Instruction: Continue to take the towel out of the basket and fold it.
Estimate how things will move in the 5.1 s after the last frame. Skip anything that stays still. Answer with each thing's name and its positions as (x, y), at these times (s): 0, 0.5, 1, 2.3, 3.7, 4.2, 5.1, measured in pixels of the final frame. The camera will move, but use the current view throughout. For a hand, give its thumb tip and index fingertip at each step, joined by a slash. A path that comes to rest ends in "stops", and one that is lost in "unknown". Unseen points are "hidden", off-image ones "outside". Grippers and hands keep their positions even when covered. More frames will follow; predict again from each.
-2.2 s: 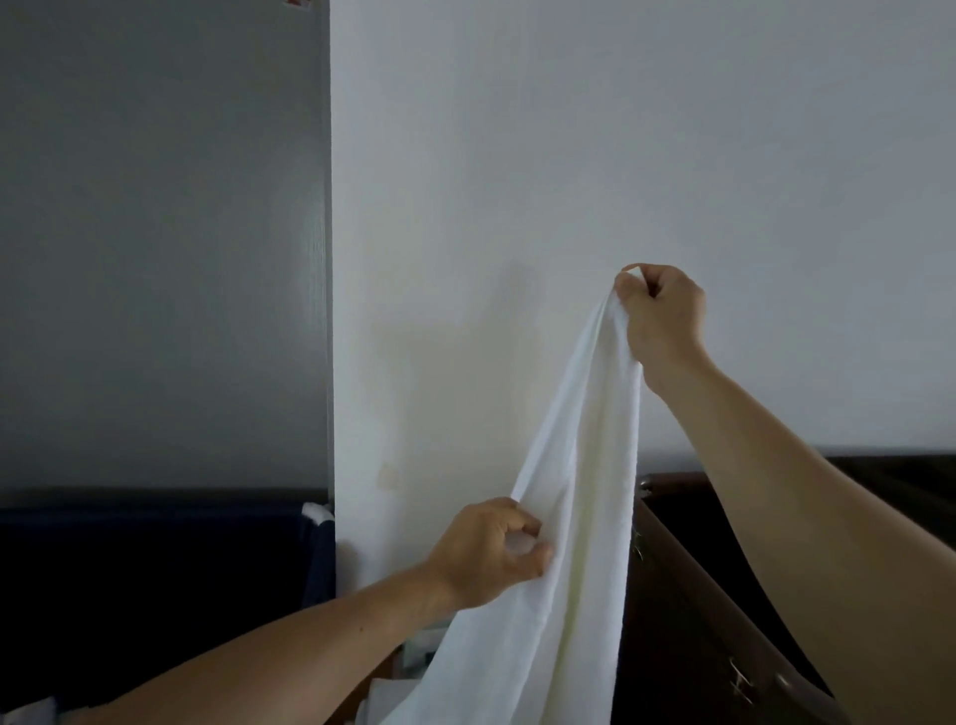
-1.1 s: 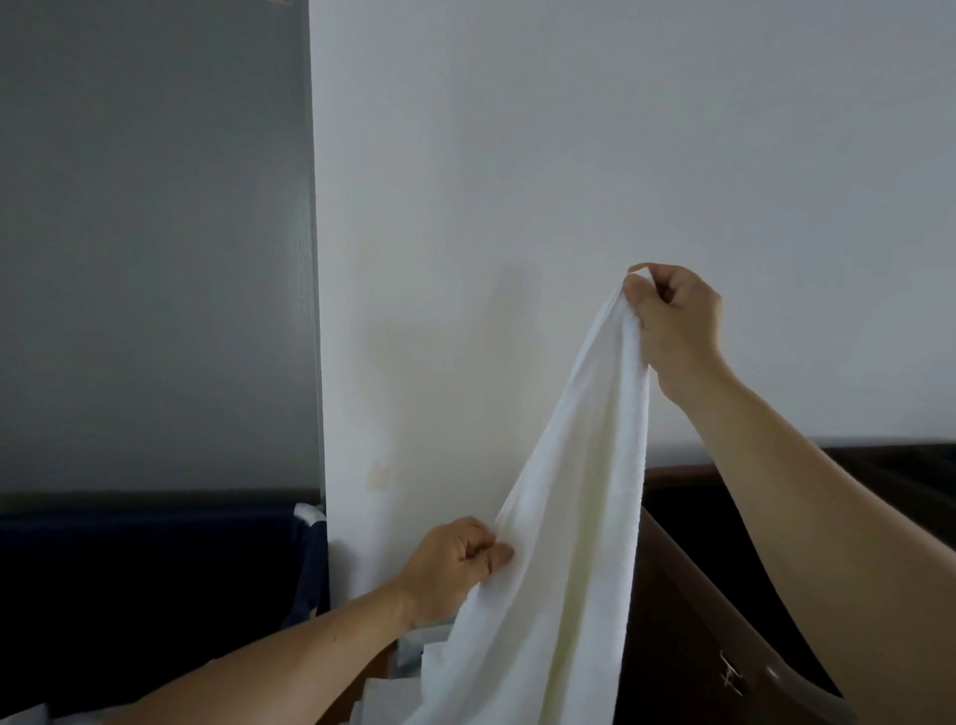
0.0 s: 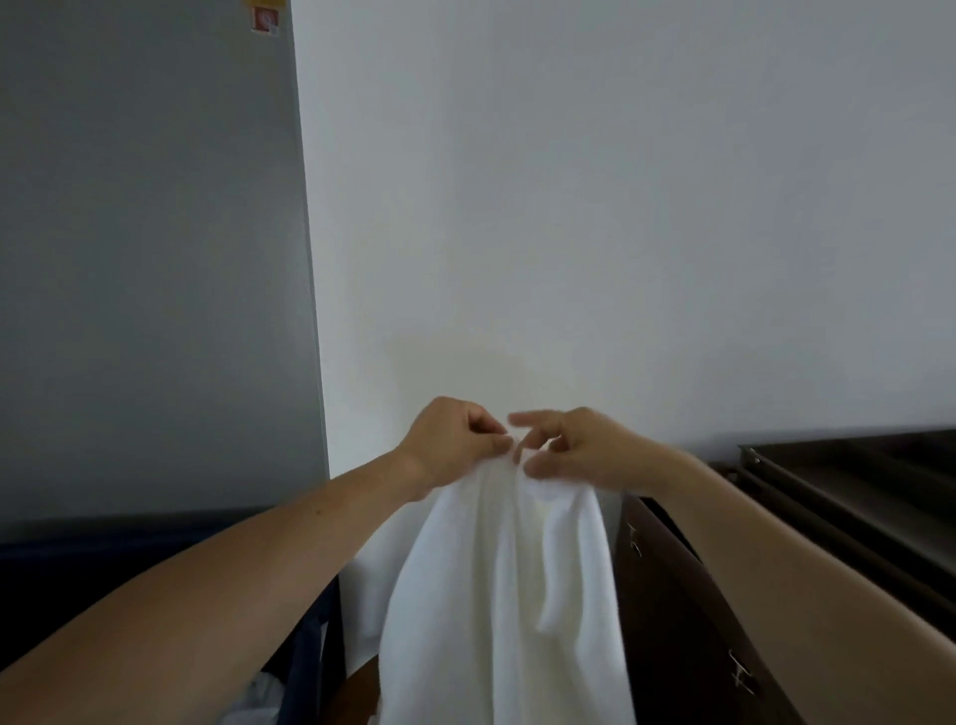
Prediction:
white towel: (508, 598) (505, 603) (536, 553) (528, 545) (519, 568) (516, 552) (552, 531)
left hand: (509, 441)/(503, 444) (512, 442)/(507, 448) (501, 457)/(498, 438) (520, 448)/(502, 435) (515, 454)/(510, 462) (478, 466)/(480, 483) (373, 479)/(372, 492)
right hand: (524, 466)/(513, 461) (512, 474)/(505, 470) (573, 356)/(572, 365) (563, 348)/(558, 352) (532, 396)/(531, 401) (563, 374)/(563, 383) (651, 356)/(658, 370)

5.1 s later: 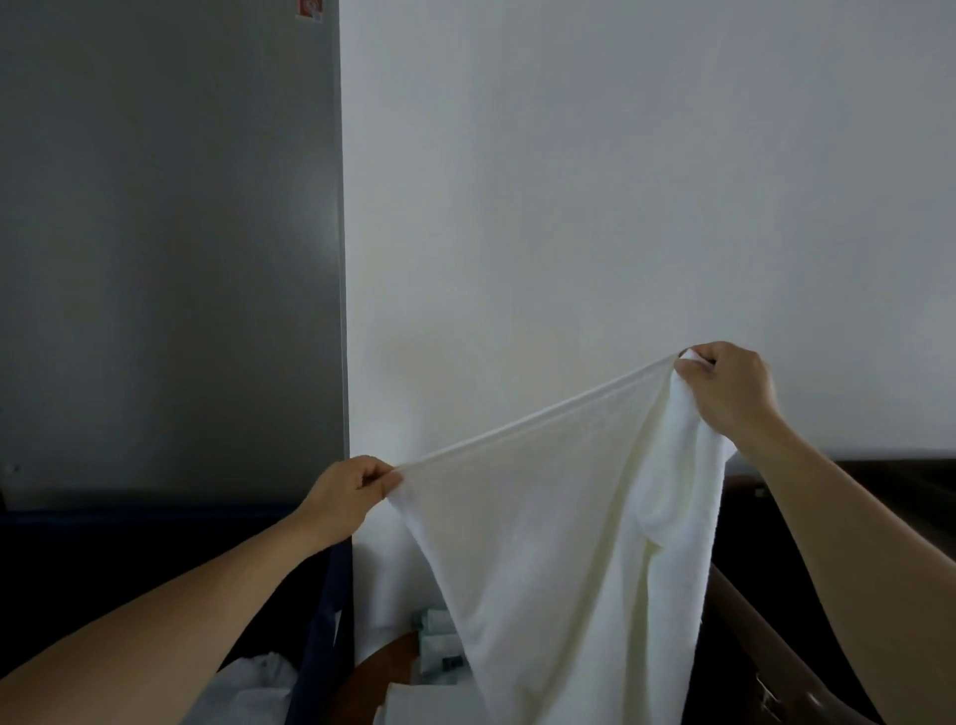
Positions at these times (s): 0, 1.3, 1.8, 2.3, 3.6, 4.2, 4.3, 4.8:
white towel: (580, 538) (528, 603) (518, 614) (546, 525) (484, 485) (481, 519) (481, 522) (468, 530)
left hand: (399, 473)/(397, 486) (527, 442)/(536, 451) (531, 473)/(525, 447) (535, 348)/(556, 330) (379, 280)/(383, 265) (380, 322)/(387, 311) (385, 326)/(391, 314) (358, 342)/(358, 333)
right hand: (692, 364)/(697, 379) (545, 440)/(545, 456) (551, 476)/(521, 451) (564, 442)/(532, 402) (647, 381)/(659, 385) (667, 379)/(661, 381) (664, 391)/(657, 396) (616, 420)/(622, 409)

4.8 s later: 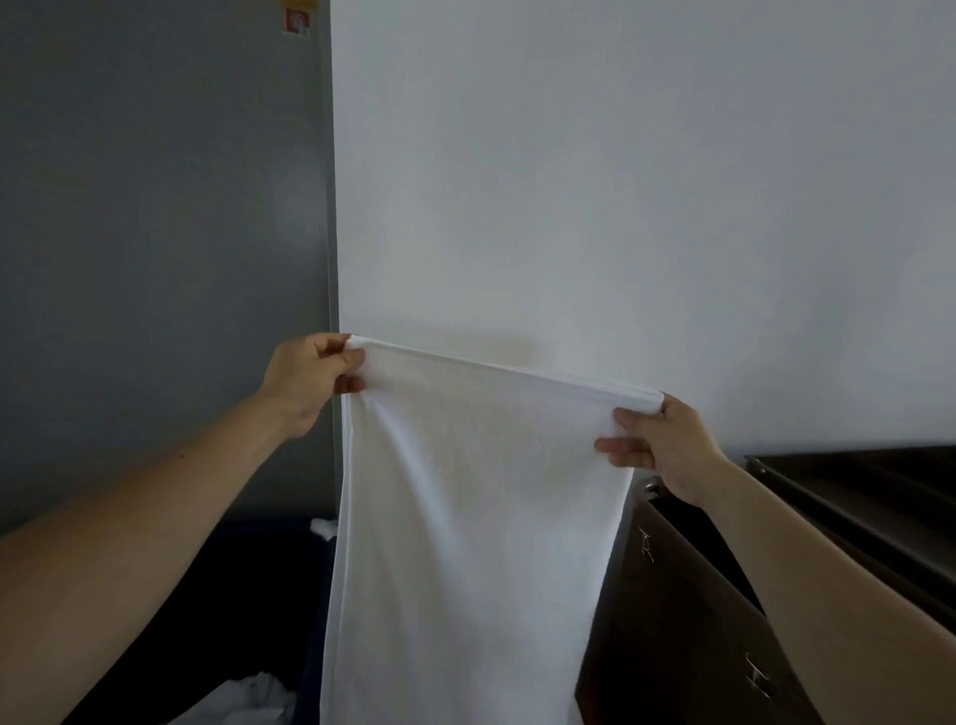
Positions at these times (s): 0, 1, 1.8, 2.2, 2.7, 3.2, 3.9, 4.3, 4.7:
white towel: (475, 531) (515, 536) (524, 477) (532, 719) outside outside outside outside outside
left hand: (361, 352)/(361, 343) (373, 326)/(367, 315) (357, 342)/(347, 331) (327, 545)/(318, 523) outside outside (414, 692)/(408, 704) (411, 666)/(403, 672) outside/(410, 697)
right hand: (610, 420)/(615, 410) (655, 352)/(661, 349) (650, 364)/(659, 362) (674, 531)/(682, 526) outside outside (576, 707)/(582, 713) (570, 685)/(577, 693) outside/(579, 701)

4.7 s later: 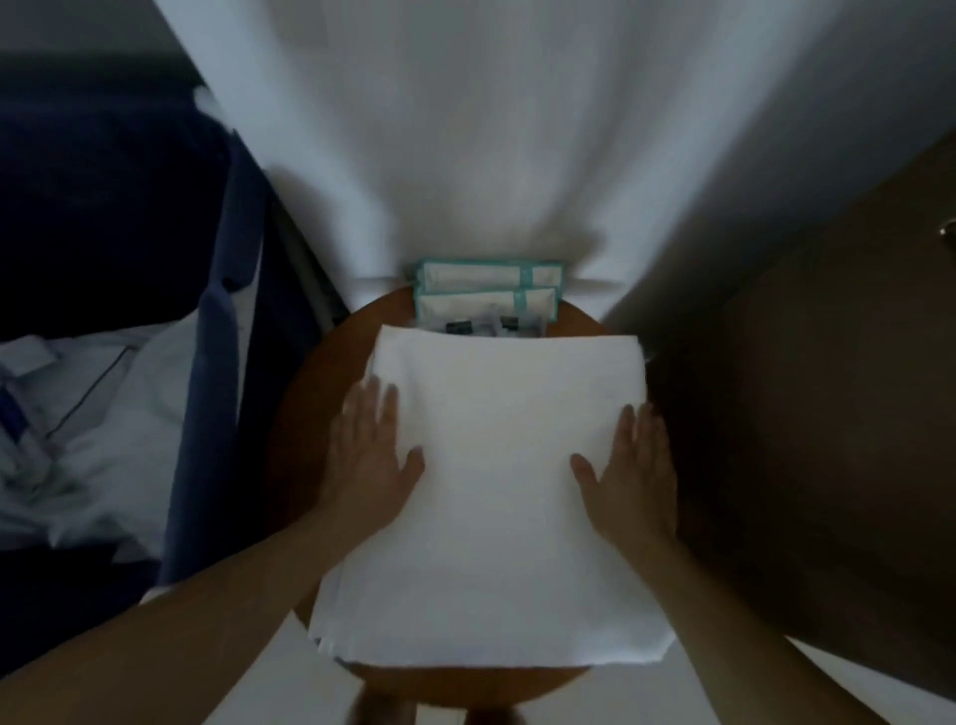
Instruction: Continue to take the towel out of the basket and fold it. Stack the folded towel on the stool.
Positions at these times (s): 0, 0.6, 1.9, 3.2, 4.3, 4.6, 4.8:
white towel: (500, 501) (500, 488) (523, 421) stops
white towel: (134, 441) (134, 441) (134, 441) (134, 441) (119, 411) outside outside
left hand: (419, 443)/(385, 384) (412, 555)/(381, 496) (357, 606)/(318, 572) outside (61, 447)/(66, 389) outside outside
right hand: (577, 452)/(630, 408) (574, 541)/(614, 495) (604, 619)/(665, 562) (22, 427)/(58, 346) (147, 410)/(135, 408) outside outside

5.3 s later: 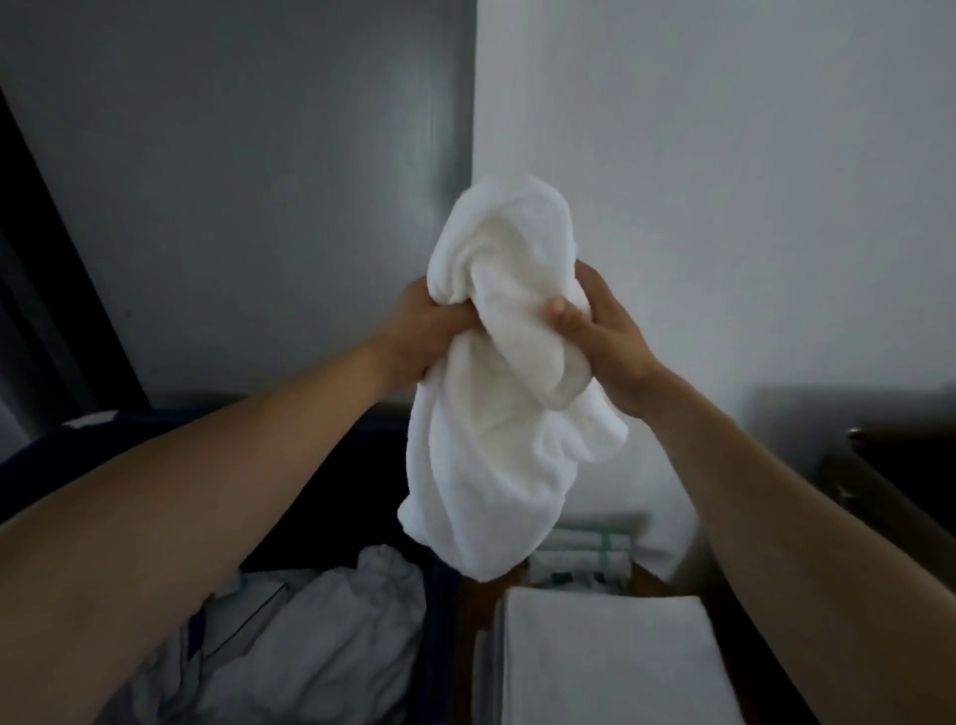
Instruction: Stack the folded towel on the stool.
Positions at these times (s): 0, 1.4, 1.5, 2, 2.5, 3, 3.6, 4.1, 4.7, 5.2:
white towel: (500, 381) (707, 572) (713, 554) (727, 662) (710, 657) (719, 698) (773, 639) (717, 623) (751, 659) (738, 560)
left hand: (499, 312)/(487, 290) (687, 427)/(684, 421) (679, 399)/(669, 394) (620, 517)/(638, 491) (658, 410)/(651, 447) (770, 557)/(733, 516) (722, 311)/(725, 329) (715, 320)/(716, 335) (826, 499)/(785, 424) (852, 315)/(845, 323)
right hand: (541, 298)/(543, 260) (739, 563)/(787, 510) (758, 557)/(790, 522) (766, 502)/(801, 547) (771, 556)/(749, 532) (781, 499)/(768, 480) (836, 496)/(830, 512) (783, 569)/(784, 585) (818, 414)/(808, 447) (800, 499)/(800, 485)

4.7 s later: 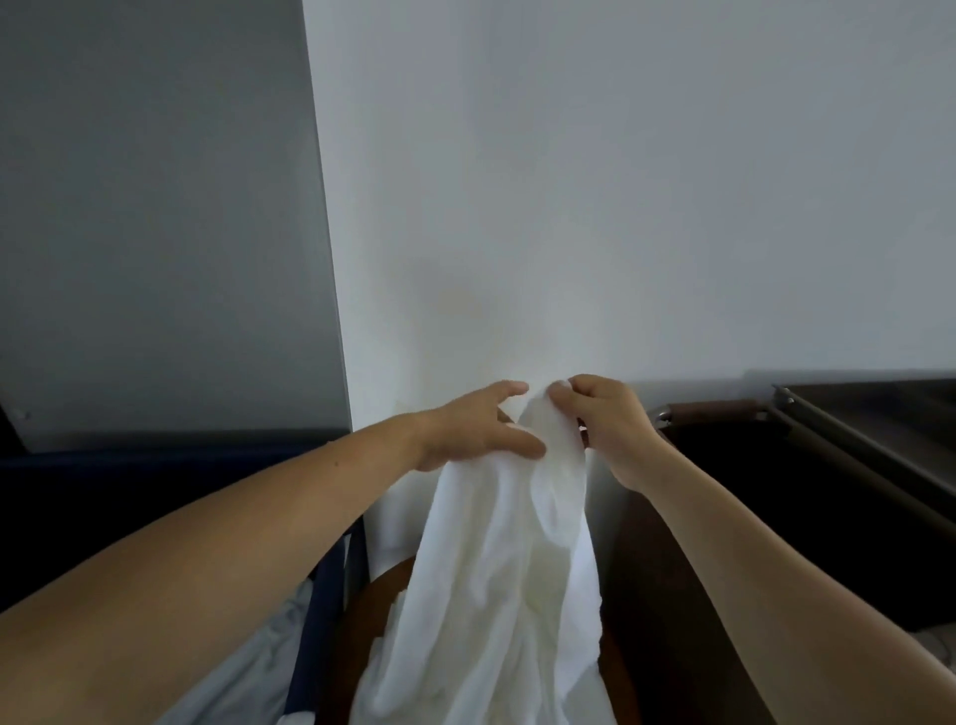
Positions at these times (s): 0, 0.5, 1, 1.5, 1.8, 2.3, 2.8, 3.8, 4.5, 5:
white towel: (500, 576) (496, 503) (560, 574) (507, 542) (513, 535) (503, 577) (516, 545) (521, 529) (503, 574) (500, 581)
left hand: (544, 445)/(536, 397) (538, 310)/(542, 316) (532, 453)/(517, 432) (508, 364)/(511, 372) (494, 402)/(486, 408) (521, 389)/(515, 394) (518, 445)/(509, 439) (465, 430)/(449, 435) (528, 396)/(530, 401) (517, 410)/(533, 411)
right hand: (550, 386)/(552, 413) (563, 456)/(564, 447) (574, 421)/(571, 431) (572, 471)/(587, 476) (637, 415)/(634, 431) (542, 461)/(549, 411) (551, 387)/(559, 401) (606, 390)/(624, 416) (549, 412)/(536, 402) (534, 391)/(532, 407)

